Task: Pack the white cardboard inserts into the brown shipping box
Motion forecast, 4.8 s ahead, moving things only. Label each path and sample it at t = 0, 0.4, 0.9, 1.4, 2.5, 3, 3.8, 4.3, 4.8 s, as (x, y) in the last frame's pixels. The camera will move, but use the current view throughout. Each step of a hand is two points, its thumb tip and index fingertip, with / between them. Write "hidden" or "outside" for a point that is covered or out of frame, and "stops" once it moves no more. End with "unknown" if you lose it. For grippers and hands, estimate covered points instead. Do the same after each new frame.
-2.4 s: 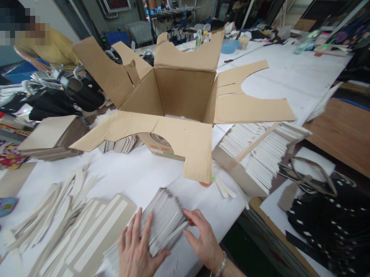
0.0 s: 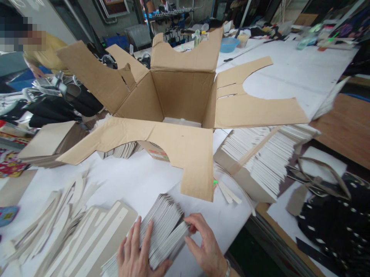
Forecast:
right hand: (190, 240)/(183, 224) (190, 237)/(184, 226) (191, 236)/(185, 223) (191, 236)/(177, 212) (190, 235)/(180, 216) (190, 232)/(181, 213) (189, 230)/(180, 214) (187, 228)/(177, 215) (187, 228)/(176, 211)

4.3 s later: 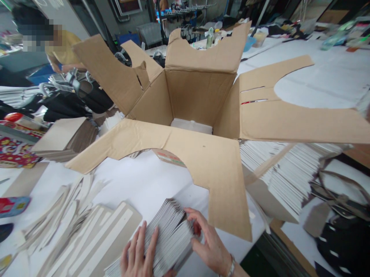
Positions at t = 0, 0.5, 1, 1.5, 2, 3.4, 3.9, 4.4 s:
right hand: (196, 242)/(186, 227) (195, 243)/(185, 221) (191, 236)/(178, 212) (189, 234)/(176, 218) (192, 236)/(179, 222) (192, 235)/(178, 220) (192, 237)/(178, 219) (191, 236)/(175, 220)

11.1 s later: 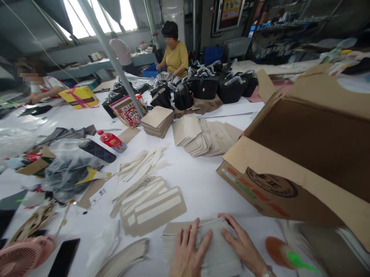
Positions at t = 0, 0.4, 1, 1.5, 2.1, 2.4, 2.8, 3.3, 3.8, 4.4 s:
thick stack of grey-white cardboard inserts: (202, 246) (205, 230) (212, 228) (193, 211) stops
stack of cardboard inserts with white strips: (150, 206) (150, 206) (150, 206) (150, 206) (142, 207) (142, 207) (143, 209) (141, 196) (147, 192) (157, 194)
left hand: (209, 262)/(211, 233) (206, 262)/(208, 213) (220, 230)/(222, 214) (175, 225)/(166, 201) (133, 218)/(118, 214) (130, 211)/(120, 212) (131, 215)/(126, 217) (130, 208)/(120, 203) (137, 205)/(129, 193) (147, 205)/(148, 188)
right hand: (223, 228)/(220, 217) (227, 205)/(216, 210) (234, 212)/(231, 215) (198, 198)/(200, 191) (164, 199)/(166, 193) (157, 196)/(163, 186) (158, 199)/(164, 190) (161, 196)/(165, 182) (164, 193)/(167, 175) (168, 194)/(168, 185)

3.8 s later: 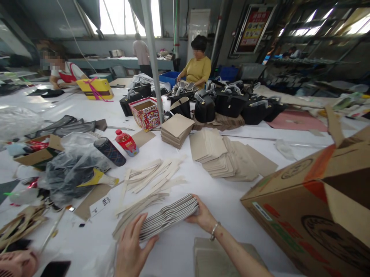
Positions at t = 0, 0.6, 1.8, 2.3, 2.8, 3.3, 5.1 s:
stack of cardboard inserts with white strips: (168, 217) (178, 220) (178, 215) stops
left hand: (153, 233)/(146, 214) (164, 234)/(165, 210) (166, 228)/(163, 212) stops
right hand: (187, 222)/(188, 196) (190, 223)/(191, 210) (198, 218)/(197, 204) (199, 219)/(197, 204) (200, 222)/(198, 206) (200, 222)/(196, 202) (200, 216)/(199, 211)

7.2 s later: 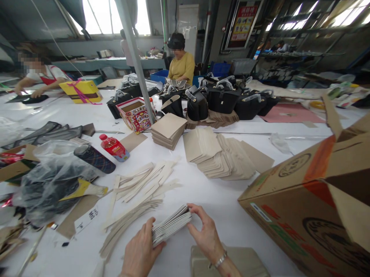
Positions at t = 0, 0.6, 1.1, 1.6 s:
stack of cardboard inserts with white strips: (171, 225) (171, 225) (171, 224) (183, 263)
left hand: (155, 242)/(153, 222) (155, 241)/(154, 221) (157, 240)/(154, 225) outside/(173, 253)
right hand: (193, 225)/(190, 216) (192, 223)/(190, 216) (188, 227)/(187, 200) (200, 243)/(200, 220)

